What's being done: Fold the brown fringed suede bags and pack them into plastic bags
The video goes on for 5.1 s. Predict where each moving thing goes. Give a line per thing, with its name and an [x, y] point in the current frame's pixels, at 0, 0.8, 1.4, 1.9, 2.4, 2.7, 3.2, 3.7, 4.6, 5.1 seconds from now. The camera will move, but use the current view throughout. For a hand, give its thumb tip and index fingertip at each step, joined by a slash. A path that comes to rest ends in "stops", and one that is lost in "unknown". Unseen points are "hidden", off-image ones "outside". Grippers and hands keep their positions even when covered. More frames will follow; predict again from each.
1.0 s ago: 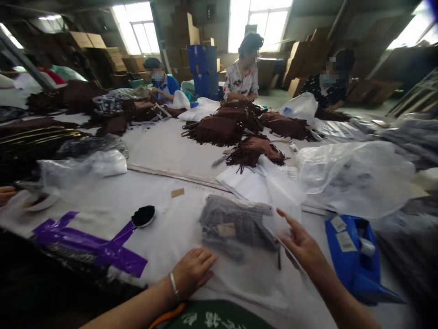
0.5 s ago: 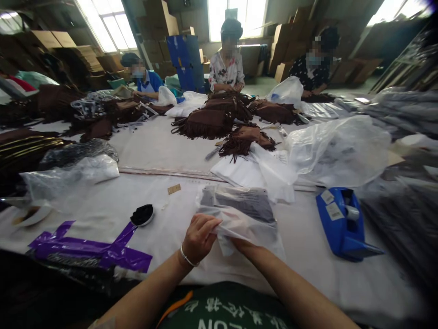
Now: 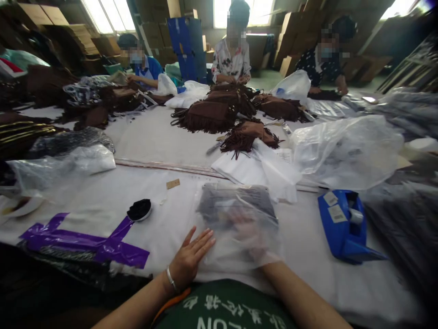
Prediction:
clear plastic bag with folded suede bag inside: [237, 219] [238, 220] [238, 226] [241, 228] [238, 222] [239, 221] [236, 223] [241, 226] [239, 226] [210, 217]
piece of clear tape: hidden hidden hidden hidden hidden [381, 244] [376, 246] [327, 229] [263, 206] [242, 210]
left hand: [195, 253]/[216, 242] [195, 266]/[211, 246] [197, 230]/[196, 233] [229, 226]/[227, 231] [233, 225]/[228, 224] [233, 225]/[227, 223] [231, 224]/[226, 223] [226, 223]/[224, 225] [221, 228]/[218, 221] [201, 227]/[199, 222]
right hand: [230, 226]/[226, 214] [287, 249]/[267, 242] [275, 250]/[275, 252] [281, 243]/[280, 252] [368, 253]/[357, 248] [401, 254]/[378, 249] [399, 254]/[401, 243] unknown

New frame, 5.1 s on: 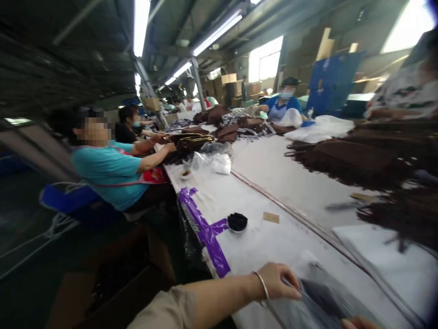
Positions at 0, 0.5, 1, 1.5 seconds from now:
clear plastic bag with folded suede bag inside: [322, 300] [320, 297] outside outside
piece of clear tape: outside [345, 316] [303, 287] hidden
left hand: [303, 300]/[298, 288] [297, 295]/[300, 291] [298, 284]/[296, 283] [298, 282]/[301, 268]

